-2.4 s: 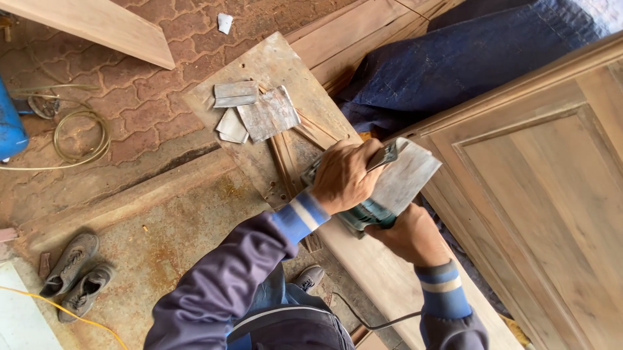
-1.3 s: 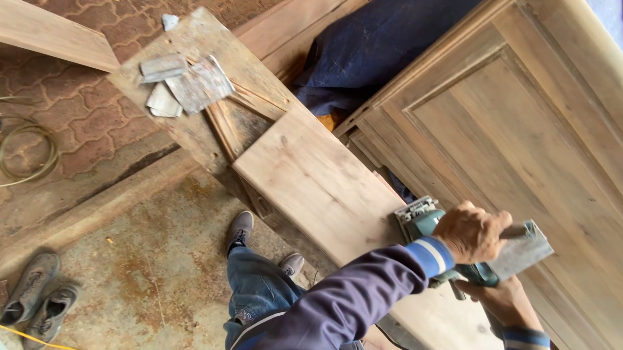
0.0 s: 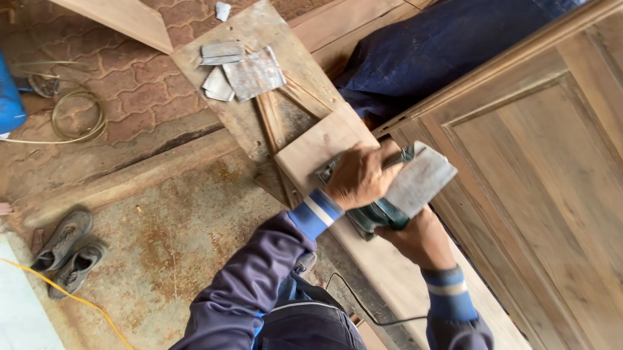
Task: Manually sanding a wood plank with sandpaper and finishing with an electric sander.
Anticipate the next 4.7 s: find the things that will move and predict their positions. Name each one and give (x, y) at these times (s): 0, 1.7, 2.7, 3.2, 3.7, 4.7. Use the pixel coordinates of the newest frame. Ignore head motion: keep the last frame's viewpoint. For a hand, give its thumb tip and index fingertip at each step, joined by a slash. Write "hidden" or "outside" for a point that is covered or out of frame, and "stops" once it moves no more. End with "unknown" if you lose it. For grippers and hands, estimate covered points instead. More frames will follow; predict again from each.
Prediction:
teal electric sander: (368, 206) (457, 336) (417, 228) outside outside outside
light grey sandpaper piece: (421, 180) outside (294, 195) (391, 281) outside outside
worn blue-backed folded sandpaper: (399, 157) outside (273, 186) (384, 267) outside outside
left hand: (401, 162)/(394, 158) outside/(503, 345) (279, 192)/(276, 196) (380, 270)/(383, 256) outside/(423, 337) (435, 343)/outside

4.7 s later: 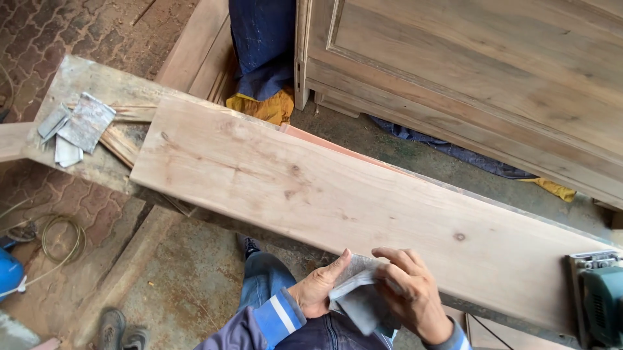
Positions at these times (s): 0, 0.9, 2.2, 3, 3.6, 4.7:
light grey sandpaper piece: (362, 297) (305, 220) (407, 279) (410, 290) (295, 242) (378, 252)
worn blue-backed folded sandpaper: (348, 273) (202, 190) (212, 182) (327, 245) (242, 197) (237, 196)
left hand: (348, 254)/(376, 269) (200, 202)/(217, 186) (210, 204)/(226, 184) (307, 246)/(347, 248) (222, 209)/(253, 200) (220, 208)/(247, 202)
right hand: (381, 283)/(381, 270) (293, 229)/(310, 202) (379, 266)/(398, 260) (392, 273)/(411, 271) (306, 241)/(318, 231) (378, 258)/(387, 245)

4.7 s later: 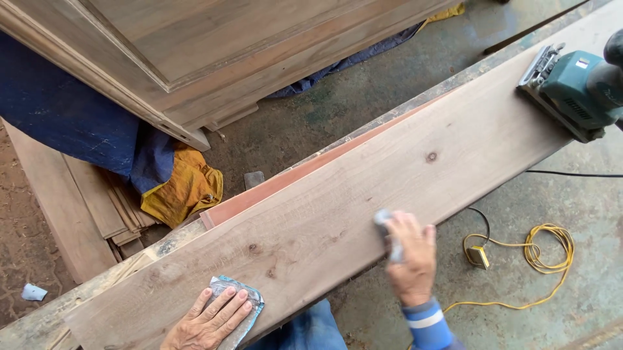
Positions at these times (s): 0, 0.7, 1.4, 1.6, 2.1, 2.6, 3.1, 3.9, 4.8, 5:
light grey sandpaper piece: (391, 234) (418, 179) (287, 230) (317, 197) (287, 212) (274, 260) (314, 254) (392, 167) (363, 242) (397, 234)
worn blue-backed folded sandpaper: (237, 306) (232, 309) (232, 312) (232, 313) (229, 311) (231, 314) (232, 312) (230, 318) (220, 310) (220, 311)
left hand: (233, 331)/(249, 304) (228, 334)/(243, 309) (230, 338)/(246, 309) (228, 339)/(246, 308) (225, 336)/(242, 312) (225, 337)/(245, 309) (226, 340)/(244, 307) (228, 346)/(243, 312) (216, 340)/(234, 305) (219, 338)/(235, 303)
right hand: (395, 238)/(393, 222) (394, 199)/(394, 180) (299, 241)/(288, 215) (326, 213)/(311, 192) (306, 224)/(286, 202) (288, 264)/(268, 245) (315, 249)/(308, 232) (367, 185)/(367, 166) (348, 248)/(349, 237) (378, 235)/(376, 231)

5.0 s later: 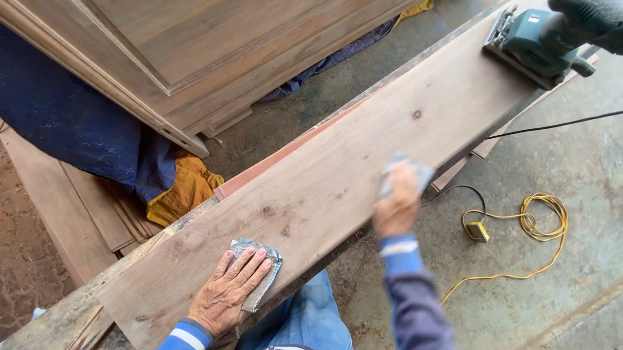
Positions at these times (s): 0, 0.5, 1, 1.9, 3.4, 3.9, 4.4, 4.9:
light grey sandpaper piece: (406, 175) (407, 185) (410, 185) (386, 167) (422, 165) (431, 149) (407, 150) (432, 146)
worn blue-backed folded sandpaper: (256, 269) (256, 266) (257, 267) (260, 263) (292, 208) (283, 203) (283, 181) (280, 188)
left hand: (258, 295)/(268, 260) (258, 292)/(269, 257) (260, 292)/(269, 257) (262, 290)/(270, 256) (297, 228)/(300, 196) (291, 222)/(294, 191) (293, 204)/(296, 171) (292, 206)/(290, 181)
right hand: (389, 180)/(387, 178) (390, 197)/(394, 181) (391, 194)/(393, 179) (370, 176)/(372, 163) (427, 168)/(417, 152) (428, 156)/(432, 137) (399, 160)/(413, 146) (427, 153)/(438, 141)

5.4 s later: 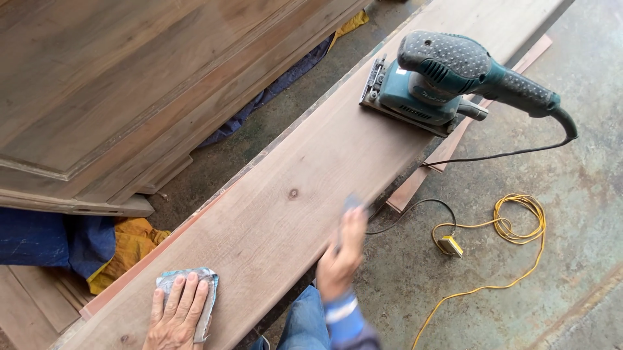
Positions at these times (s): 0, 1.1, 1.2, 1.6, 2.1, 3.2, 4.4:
light grey sandpaper piece: (350, 214) (358, 214) (317, 260) (411, 163) (313, 230) (216, 300) (177, 314)
worn blue-backed folded sandpaper: (190, 297) (201, 303) (206, 303) (202, 311) (219, 318) (179, 349) outside
left hand: (207, 314)/(203, 283) (200, 329)/(215, 293) (201, 329)/(218, 292) (206, 336)/(211, 303) (215, 346)/(225, 309) outside/(175, 342) outside
right hand: (342, 227)/(356, 207) (339, 237)/(352, 219) (306, 277)/(319, 257) (398, 177)/(406, 165) (314, 237)/(304, 222) (237, 305)/(201, 296) (193, 315)/(159, 314)

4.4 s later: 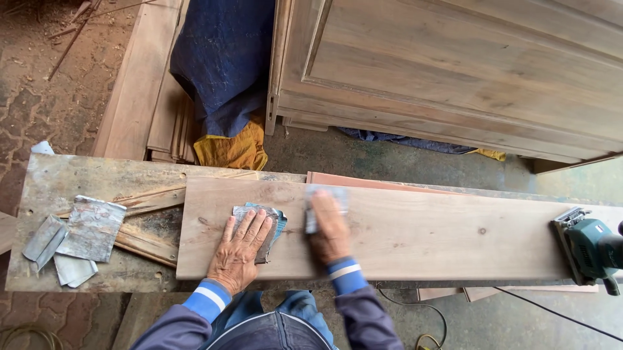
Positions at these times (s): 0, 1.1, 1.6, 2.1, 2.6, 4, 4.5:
light grey sandpaper piece: (326, 206) (336, 231) (394, 214) (443, 225) (441, 218) (414, 215) (416, 218)
worn blue-backed folded sandpaper: (260, 227) (260, 224) (232, 205) (235, 209) stops
left hand: (254, 252)/(269, 217) (253, 251)/(268, 215) (260, 218)/(237, 199) stops
right hand: (329, 217)/(321, 195) (342, 250)/(331, 222) (395, 235)/(380, 214) (443, 240)/(425, 225) (440, 234)/(424, 219) (419, 231)/(405, 216) (415, 234)/(403, 217)

